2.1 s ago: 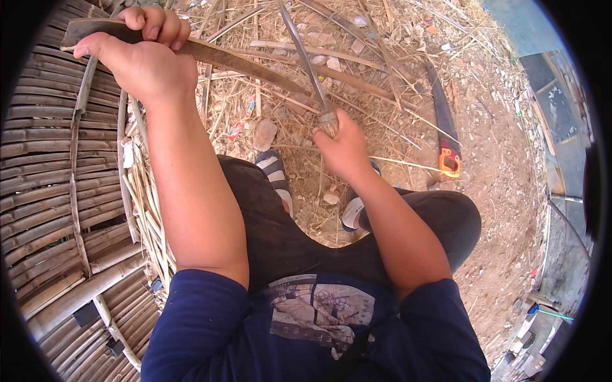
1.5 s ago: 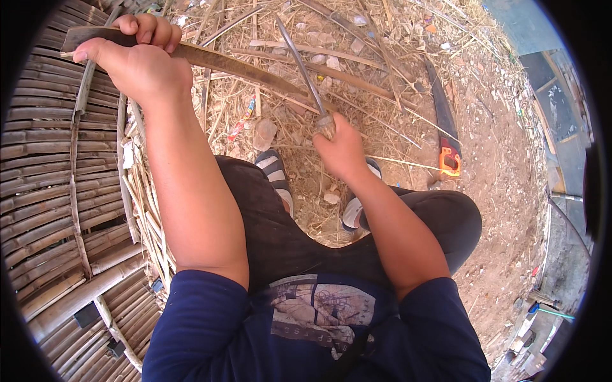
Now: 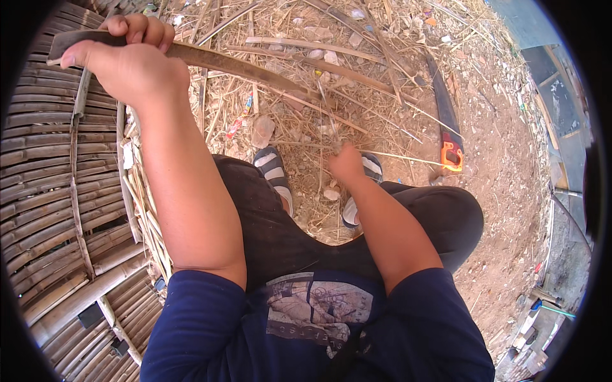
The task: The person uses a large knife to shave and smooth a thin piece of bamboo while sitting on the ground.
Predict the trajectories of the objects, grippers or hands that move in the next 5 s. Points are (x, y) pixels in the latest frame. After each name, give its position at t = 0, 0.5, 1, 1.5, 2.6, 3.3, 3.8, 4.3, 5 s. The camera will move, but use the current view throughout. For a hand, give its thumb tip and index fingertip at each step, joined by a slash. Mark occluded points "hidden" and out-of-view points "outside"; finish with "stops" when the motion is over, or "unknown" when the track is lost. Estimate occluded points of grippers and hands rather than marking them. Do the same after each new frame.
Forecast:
large knife with wooden handle: (329, 119) (320, 106) (328, 114) (325, 116) (280, 74) (332, 125) (326, 116) (265, 82) (297, 101)
right hand: (329, 152)/(337, 142) (321, 140)/(328, 133) (332, 149)/(338, 142) (328, 146)/(336, 139) (299, 126)/(306, 112) (329, 151)/(334, 144) (322, 150)/(330, 142) (288, 130)/(295, 115) (300, 143)/(310, 133)

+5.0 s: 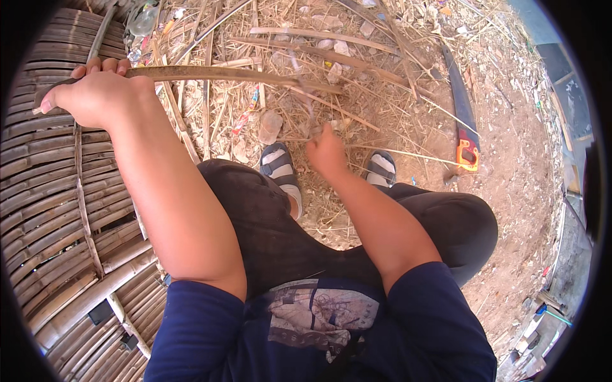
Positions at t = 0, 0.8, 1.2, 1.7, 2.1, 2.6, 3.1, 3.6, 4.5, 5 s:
large knife with wooden handle: (305, 95) (246, 98) (311, 92) (318, 99) (312, 95) (292, 92) (310, 99) (290, 58) (332, 97) (318, 86)
long flat bamboo strip: (201, 73) (199, 76) (197, 69) (204, 69) (212, 63) (212, 64) (209, 67) (208, 54) (200, 53) (203, 49)
left hand: (44, 115)/(86, 71) (45, 118)/(85, 75) (41, 117)/(87, 65) (42, 111)/(88, 63) (37, 109)/(89, 56) stops
right hand: (309, 140)/(320, 130) (276, 144)/(282, 127) (306, 134)/(316, 125) (316, 139)/(325, 129) (307, 138)/(317, 127) (303, 135)/(312, 122) (315, 141)/(324, 132) (308, 113)/(313, 100) (333, 133)/(336, 128) (322, 132)/(328, 121)

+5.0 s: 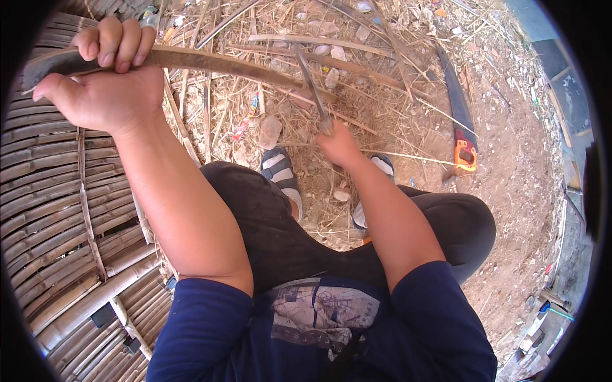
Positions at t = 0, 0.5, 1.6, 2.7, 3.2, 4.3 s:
large knife with wooden handle: (314, 92) (301, 80) (278, 78) (301, 104) (326, 112) (335, 112)
long flat bamboo strip: (201, 61) (200, 69) (203, 65) (208, 81) (208, 83) (201, 89)
left hand: (26, 113)/(87, 63) (27, 117)/(77, 87) (26, 103)/(81, 77) (47, 121)/(89, 70) (52, 127)/(90, 74) (51, 141)/(80, 94)
right hand: (318, 137)/(324, 125) (320, 126)/(317, 115) (307, 127)/(311, 111) (315, 147)/(324, 137) (322, 152)/(331, 144) (330, 149)/(339, 144)

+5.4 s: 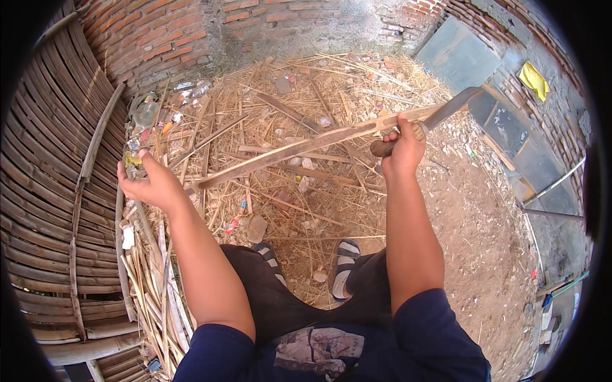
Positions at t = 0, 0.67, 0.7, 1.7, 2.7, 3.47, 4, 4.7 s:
large knife with wooden handle: (436, 117) (292, 90) (293, 90) (359, 137) (311, 147) (288, 186) (318, 201) (301, 172)
long flat bamboo strip: (311, 144) (297, 139) (297, 139) (298, 184) (287, 151) (257, 156) (284, 151) (275, 148)
left hand: (146, 151)/(126, 163) (301, 143)/(305, 139) (300, 141)/(302, 138) (170, 85)/(186, 102) (208, 106)/(257, 122) (175, 122)/(223, 131) (205, 112)/(257, 128) (201, 98)/(231, 83)
right hand: (400, 116)/(405, 119) (297, 161)/(305, 142) (299, 161)/(307, 142) (360, 181)/(364, 174) (313, 204)/(322, 194) (305, 223)/(311, 212) (323, 229)/(326, 223) (315, 213)/(319, 205)

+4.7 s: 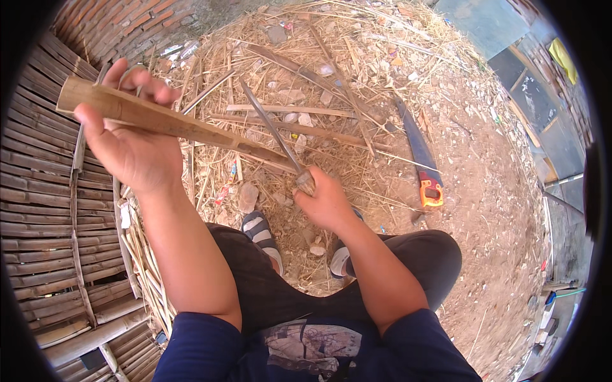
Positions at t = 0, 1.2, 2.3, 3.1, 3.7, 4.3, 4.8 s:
large knife with wooden handle: (280, 139) (277, 128) (296, 114) (215, 125) (248, 129) (219, 137) (205, 163)
long flat bamboo strip: (201, 132) (185, 145) (99, 225) (96, 211) (110, 194) (111, 178) (115, 179)
left hand: (72, 116)/(132, 62) (47, 156)/(120, 122) unknown
right hand: (297, 193)/(304, 180) (290, 194)/(298, 174) (289, 170)/(300, 159) (245, 182)/(251, 166) (274, 196)/(278, 173) (245, 188)/(251, 173) (237, 201)/(242, 182)

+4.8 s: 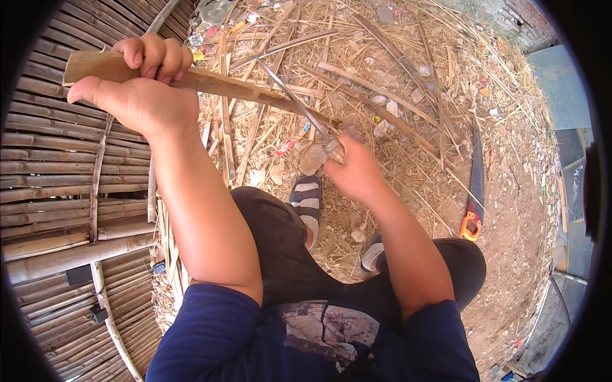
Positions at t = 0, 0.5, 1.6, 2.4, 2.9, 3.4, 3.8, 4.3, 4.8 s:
large knife with wooden handle: (304, 110) (305, 116) (305, 105) (314, 120) (288, 102) (296, 101) (326, 126) (330, 134) (335, 138)
long flat bamboo strip: (218, 84) (216, 88) (223, 87) (235, 83) (232, 85) (232, 86) (232, 86) (236, 88) (239, 84)
right hand: (327, 162)/(336, 145) (328, 162)/(337, 142) (327, 157)/(336, 141) (324, 165)/(333, 152) (318, 159)/(327, 144) (318, 158)/(327, 146) (332, 168)/(340, 159) (335, 173)/(342, 162) (334, 175)/(340, 167)

